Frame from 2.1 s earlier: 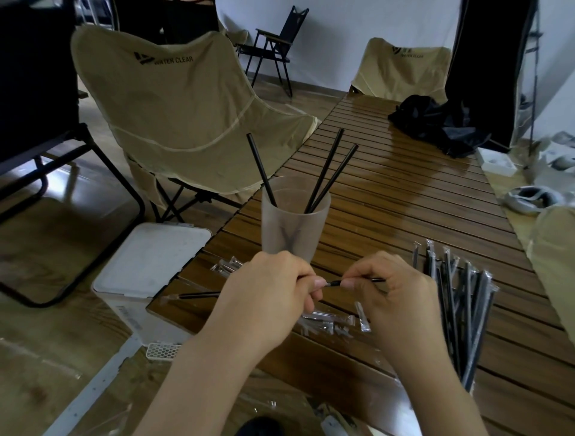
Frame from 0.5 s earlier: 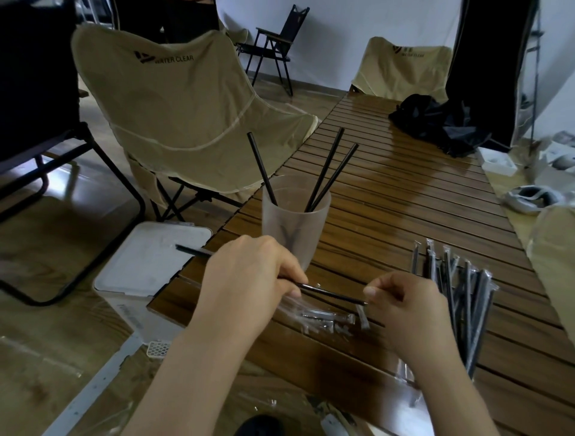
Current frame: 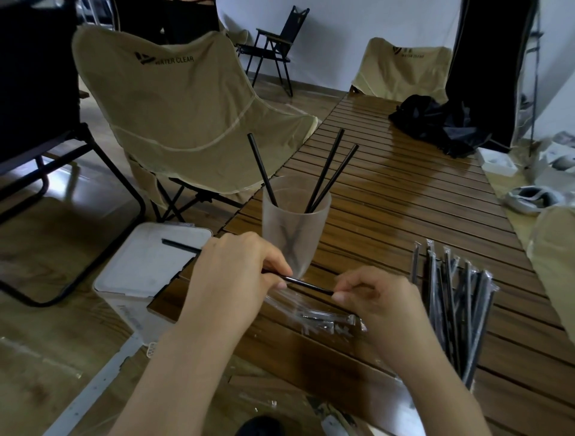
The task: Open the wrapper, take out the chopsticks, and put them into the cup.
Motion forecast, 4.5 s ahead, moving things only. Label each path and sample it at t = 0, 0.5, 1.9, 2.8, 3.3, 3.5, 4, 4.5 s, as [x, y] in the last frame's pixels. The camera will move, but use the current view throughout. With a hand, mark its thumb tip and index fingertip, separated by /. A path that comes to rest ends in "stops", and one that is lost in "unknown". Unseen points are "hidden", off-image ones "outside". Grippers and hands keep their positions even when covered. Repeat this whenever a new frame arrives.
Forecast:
black chopstick: [265, 271] [236, 259] [297, 274] [404, 234] [449, 210] [452, 199] [295, 198] [295, 198]
clear plastic wrapper: [247, 265] [218, 254] [243, 268] [258, 265] [251, 295] [251, 302] [248, 296] [242, 299]
left hand: [293, 274]/[297, 265] [270, 259]/[274, 251] [296, 271]/[299, 263] [311, 265]/[316, 256] [311, 272]/[315, 265] [318, 290]/[322, 276] [309, 278]/[308, 273] [328, 285]/[328, 283]
right hand: [333, 295]/[333, 292] [340, 303]/[342, 292] [356, 280]/[353, 277] [384, 241]/[374, 234] [480, 205]/[454, 197] [449, 198]/[428, 190] [343, 215]/[345, 174] [381, 298]/[391, 280]

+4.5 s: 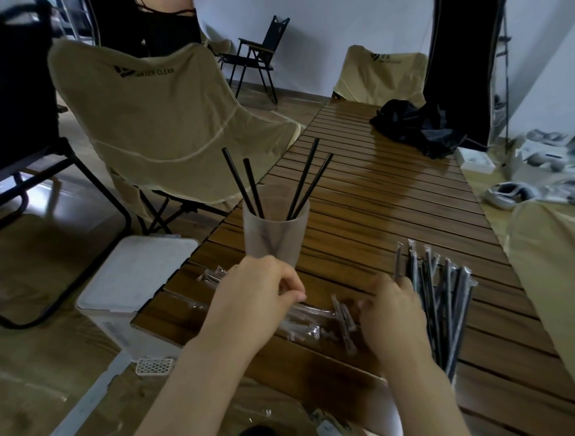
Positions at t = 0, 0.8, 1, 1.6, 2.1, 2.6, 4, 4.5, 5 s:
black chopstick: [396, 297] [409, 275] [385, 216] [293, 247] [292, 261] [286, 273] [261, 285] [264, 283] [264, 280]
clear plastic wrapper: hidden [407, 269] [382, 207] [285, 243] [283, 259] [277, 274] [252, 284] stops
left hand: [310, 290]/[310, 288] [321, 289]/[326, 287] [340, 280]/[349, 264] [347, 268]/[347, 241] [337, 267]/[340, 261] [334, 263]/[332, 263] [298, 276]/[300, 276] [309, 277]/[315, 272] [309, 262]/[315, 268]
right hand: [363, 299]/[372, 282] [406, 277]/[401, 279] [392, 244]/[378, 233] [347, 277]/[333, 267] [345, 271]/[346, 270] [347, 260]/[339, 267] [323, 288]/[318, 276] [332, 285]/[327, 289] [348, 264]/[336, 272]

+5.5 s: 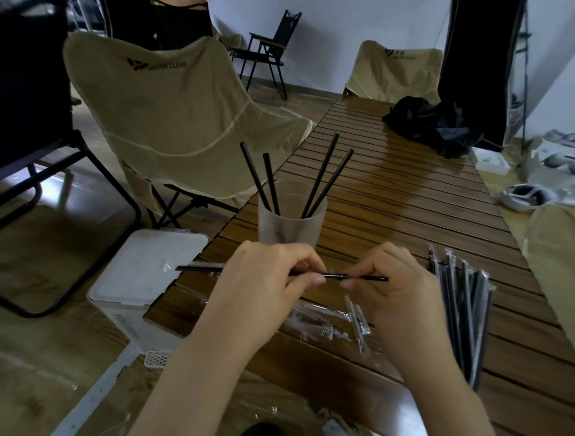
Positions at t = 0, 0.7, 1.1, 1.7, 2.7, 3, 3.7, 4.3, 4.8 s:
black chopstick: [283, 273] [274, 279] [267, 287] [258, 282] [270, 287] [268, 284] [269, 285] [337, 256] [394, 243]
clear plastic wrapper: [274, 272] [265, 280] [259, 289] [250, 285] [252, 283] [241, 278] [229, 275] [236, 263] [240, 264]
left hand: [333, 270]/[333, 265] [331, 265]/[335, 277] [325, 267]/[322, 286] [300, 258]/[305, 268] [300, 285]/[299, 282] [286, 278]/[284, 278] [279, 282]/[282, 279] [298, 262]/[304, 256] [295, 263]/[299, 256]
right hand: [344, 280]/[347, 279] [356, 271]/[351, 276] [337, 272]/[330, 279] [333, 312]/[327, 308] [344, 313]/[337, 302] [351, 314]/[342, 308] [325, 319]/[324, 283] [365, 262]/[357, 248] [407, 236]/[390, 236]

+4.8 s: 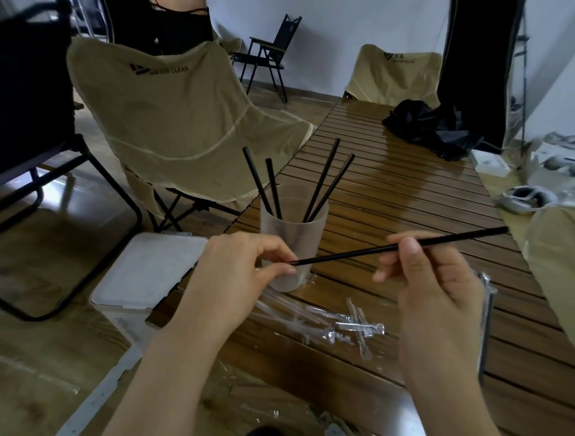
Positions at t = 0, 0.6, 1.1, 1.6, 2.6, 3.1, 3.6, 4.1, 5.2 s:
black chopstick: [395, 247] [418, 201] [278, 215] stops
black chopstick: hidden hidden hidden hidden [433, 307] [428, 253] [389, 295] [389, 291] [376, 317]
clear plastic wrapper: [243, 268] [251, 275] [249, 300] [231, 304] stops
clear plastic wrapper: hidden hidden hidden hidden [431, 303] [423, 246] [382, 293] [379, 291] [366, 317]
left hand: [297, 267]/[301, 259] [316, 277]/[321, 273] [314, 291]/[313, 276] [329, 288]/[329, 283] [352, 294]/[358, 291] [372, 282]/[384, 265] [382, 287]/[388, 274] [365, 280]/[368, 280] [344, 299]/[344, 304]
right hand: [408, 240]/[391, 240] [409, 202]/[382, 194] [329, 248]/[337, 204] [404, 298]/[409, 274] [436, 310]/[439, 320] [431, 260]/[429, 248] [399, 299]/[397, 303] [387, 287]/[382, 294] [369, 319]/[354, 318]

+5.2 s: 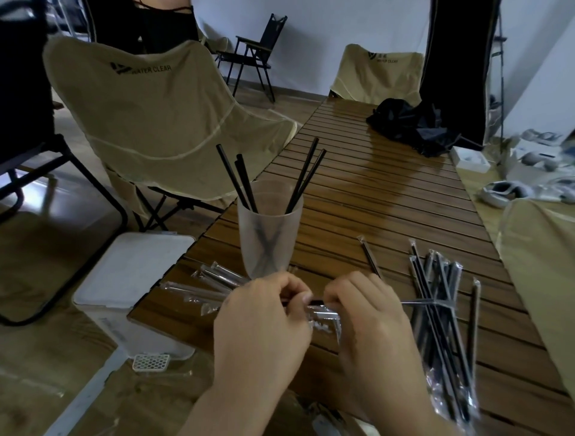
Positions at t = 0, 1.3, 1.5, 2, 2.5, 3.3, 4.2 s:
black chopstick: [346, 303] [311, 310] [313, 310] [309, 306] [308, 303] [305, 301] [264, 287]
clear plastic wrapper: [337, 303] [303, 307] [305, 307] [300, 305] [296, 300] [291, 298] [206, 267]
left hand: [316, 287]/[316, 291] [304, 290]/[304, 294] [308, 290]/[308, 291] [312, 297]/[320, 293] [314, 295]/[326, 285] [311, 294]/[316, 285] [246, 268]/[250, 267]
right hand: [341, 306]/[325, 304] [326, 309]/[320, 314] [331, 313]/[323, 313] [325, 300]/[318, 307] [326, 301]/[319, 305] [311, 308]/[309, 304] [324, 315]/[321, 306]

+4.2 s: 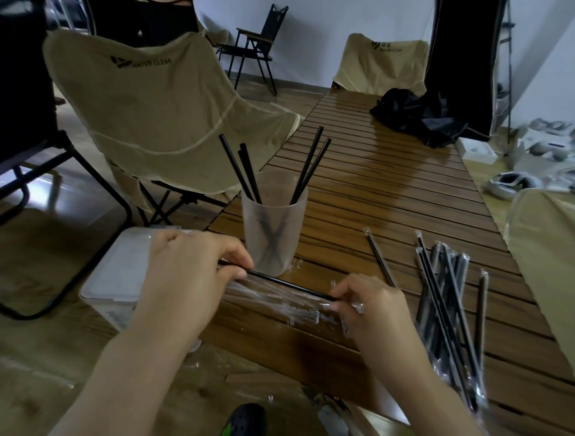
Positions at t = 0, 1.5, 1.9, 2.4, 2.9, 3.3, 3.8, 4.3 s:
black chopstick: [270, 279] [412, 242] [439, 210] [394, 171] [395, 144] [279, 194] stops
clear plastic wrapper: [211, 259] [239, 267] [248, 270] [220, 266] [214, 276] [212, 278] [253, 282] [259, 284]
left hand: [251, 259]/[255, 258] [279, 267]/[282, 265] [297, 273]/[298, 265] [267, 250]/[260, 247] [267, 258]/[264, 254] [266, 257]/[262, 253] [285, 288]/[284, 285] [312, 293]/[316, 291]
right hand: [330, 307]/[327, 297] [447, 232]/[426, 235] [473, 201]/[449, 198] [393, 205]/[386, 160] [295, 231]/[312, 153] [276, 243]/[272, 183] [369, 288]/[366, 264] [394, 303]/[384, 281]

